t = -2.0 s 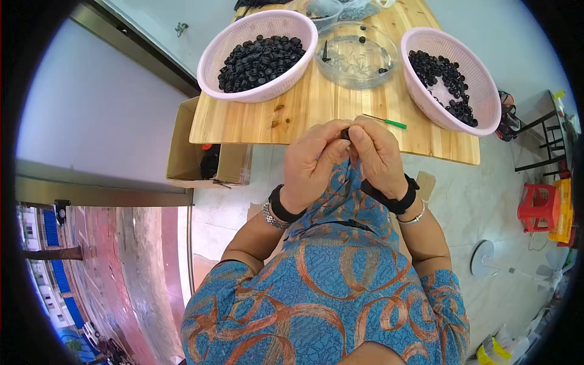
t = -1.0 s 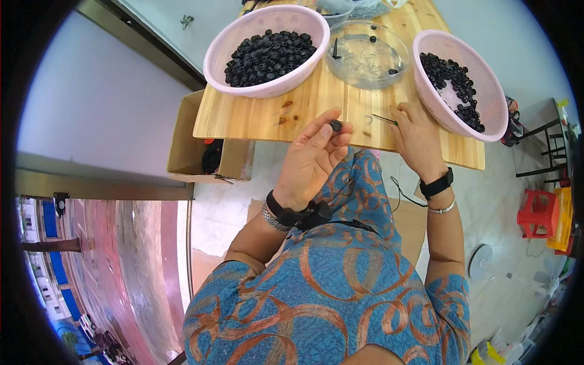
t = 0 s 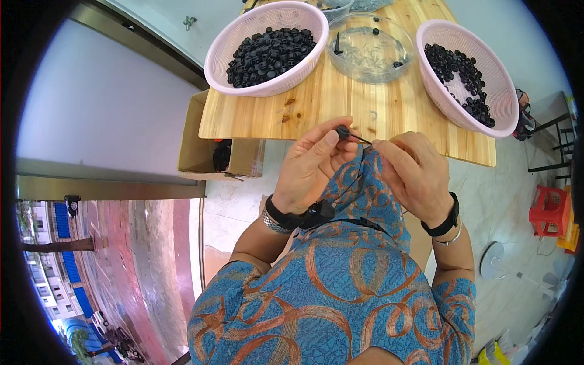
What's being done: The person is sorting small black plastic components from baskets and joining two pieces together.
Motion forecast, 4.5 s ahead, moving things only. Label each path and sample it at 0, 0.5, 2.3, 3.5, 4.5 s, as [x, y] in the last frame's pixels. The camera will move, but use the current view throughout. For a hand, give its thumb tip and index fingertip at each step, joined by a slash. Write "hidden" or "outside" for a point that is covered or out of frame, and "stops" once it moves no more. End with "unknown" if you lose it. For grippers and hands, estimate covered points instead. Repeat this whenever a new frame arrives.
green-handled screwdriver: [368, 142] [362, 134] [385, 128] [387, 127] [391, 92]
round black plastic cap: [342, 132] [346, 123] [364, 127] [355, 102] [355, 102]
small black plastic insert: [344, 132] [347, 122] [393, 131] [394, 140] [385, 109]
left hand: [328, 133]/[346, 118] [337, 130]/[349, 113] [365, 139]/[369, 127] [386, 144]/[386, 143] [306, 107]/[307, 99]
right hand: [388, 160]/[384, 144] [366, 153]/[367, 140] [396, 140]/[390, 135] [399, 145]/[393, 134] [386, 116]/[389, 111]

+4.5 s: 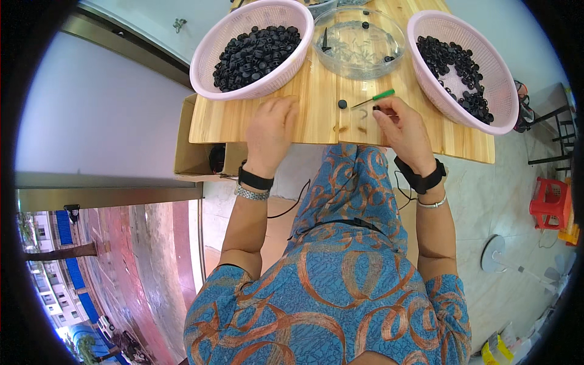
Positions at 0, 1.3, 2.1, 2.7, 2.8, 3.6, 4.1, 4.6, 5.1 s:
small black plastic insert: [376, 108] hidden [419, 118] [418, 122] [418, 123] [422, 131] [424, 134] [421, 130] [426, 133]
left hand: [293, 109]/[294, 101] [363, 51]/[362, 49] [365, 47]/[365, 44] [360, 51]/[358, 48] [363, 50]/[359, 46] [417, 134]/[419, 123] [414, 134]/[422, 121] [407, 126]/[410, 114] [413, 136]/[419, 128]

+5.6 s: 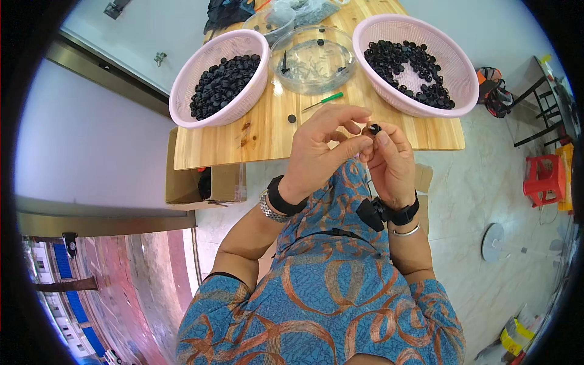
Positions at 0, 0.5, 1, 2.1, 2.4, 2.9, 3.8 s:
small black plastic insert: [375, 130] [373, 137] [376, 138] [384, 136] [378, 138] [375, 139] [359, 142]
tiny metal clip: [372, 130] [374, 134] [376, 138] [384, 136] [378, 138] [375, 138] hidden
left hand: [364, 138]/[368, 121] [365, 143]/[369, 127] [366, 143]/[371, 129] [292, 121]/[287, 107] [296, 124]/[295, 111] [325, 131]/[325, 115] [344, 144]/[346, 135]
right hand: [383, 136]/[373, 126] [383, 141]/[372, 127] [389, 136]/[369, 135] [389, 142]/[381, 131] [382, 143]/[378, 132] [383, 144]/[375, 134] [362, 149]/[358, 135]

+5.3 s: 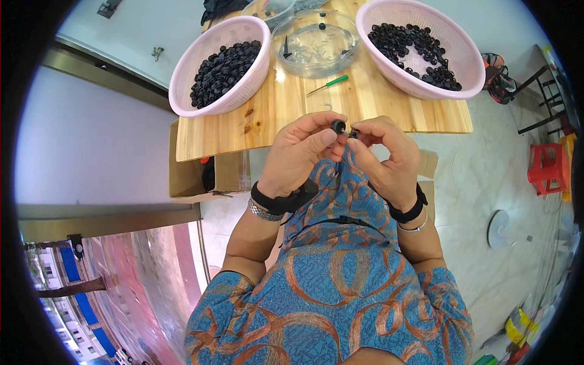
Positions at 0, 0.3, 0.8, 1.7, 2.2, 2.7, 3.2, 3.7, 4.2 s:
round black plastic cap: [339, 127] [337, 128] [345, 133] [347, 140] [343, 147] [343, 167] [343, 171] [341, 158] [340, 154]
small black plastic insert: [354, 134] [350, 134] [353, 137] [350, 141] [346, 148] [346, 167] [344, 171] [342, 157] [341, 154]
left hand: [329, 134]/[339, 118] [327, 134]/[338, 118] [338, 141]/[344, 125] [340, 148]/[347, 132] [333, 154]/[340, 141] [333, 171]/[344, 158] [331, 173]/[342, 160] [327, 159]/[340, 149] [325, 156]/[340, 144]
right hand: [355, 143]/[359, 127] [352, 143]/[359, 131] [357, 146]/[364, 133] [359, 154]/[367, 150] [355, 154]/[361, 148] [348, 176]/[357, 159] [347, 179]/[349, 164] [340, 166]/[339, 153] [338, 163]/[335, 162]

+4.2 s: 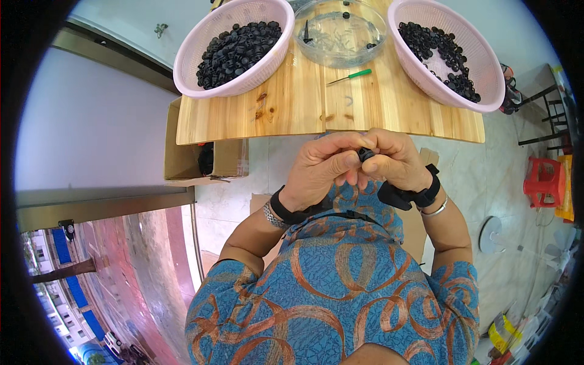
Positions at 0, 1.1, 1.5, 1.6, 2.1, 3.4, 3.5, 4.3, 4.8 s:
round black plastic cap: [366, 154] [231, 37] hidden hidden hidden hidden hidden hidden hidden
small black plastic insert: [368, 155] [232, 38] hidden hidden hidden hidden hidden hidden hidden
small black plastic insert: hidden hidden hidden hidden hidden hidden hidden [289, 7] [295, 25]
left hand: [352, 156]/[367, 143] [214, 41]/[224, 26] outside outside [379, 3]/[378, 5] [313, 112]/[321, 98] [312, 115]/[320, 101] [314, 116]/[317, 101] [310, 116]/[311, 100]
right hand: [364, 165]/[360, 162] [389, 157]/[385, 150] [467, 102]/[469, 98] [473, 74]/[474, 72] [433, 63]/[428, 55] outside outside [297, 10]/[301, 9] outside

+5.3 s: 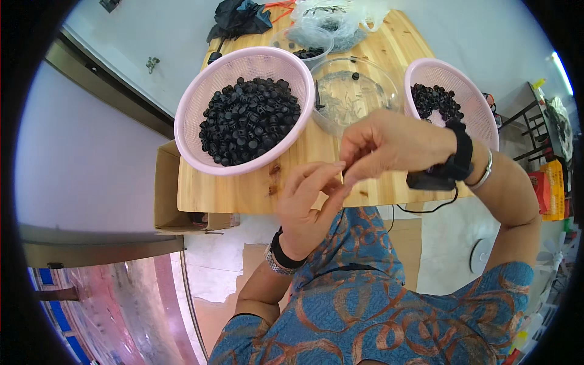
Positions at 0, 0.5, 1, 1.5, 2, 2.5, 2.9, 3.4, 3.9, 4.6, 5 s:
small black plastic insert: [320, 128] [342, 197] [349, 206] [328, 182] [364, 196] [381, 208] [381, 210] [379, 202] [388, 212] [396, 215] [400, 219]
tiny metal clip: hidden hidden hidden hidden [369, 193] [384, 206] [382, 204] [380, 200] [391, 212] [394, 214] [397, 220]
left hand: [339, 186]/[339, 167] [343, 208]/[341, 192] [349, 216]/[348, 201] [327, 192]/[329, 175] [363, 208]/[362, 187] [378, 218]/[377, 197] [378, 218]/[379, 201] [376, 215]/[378, 195] [380, 222]/[384, 207] [389, 222]/[394, 207] [391, 223]/[395, 213]
right hand: [350, 177]/[355, 170] [356, 106]/[358, 103] [344, 112]/[347, 104] [342, 101]/[344, 109] [380, 188]/[370, 186] [396, 207]/[390, 204] [393, 215]/[394, 209] [389, 206]/[376, 197] [398, 209]/[386, 207] [391, 225]/[400, 208] [397, 228]/[403, 211]

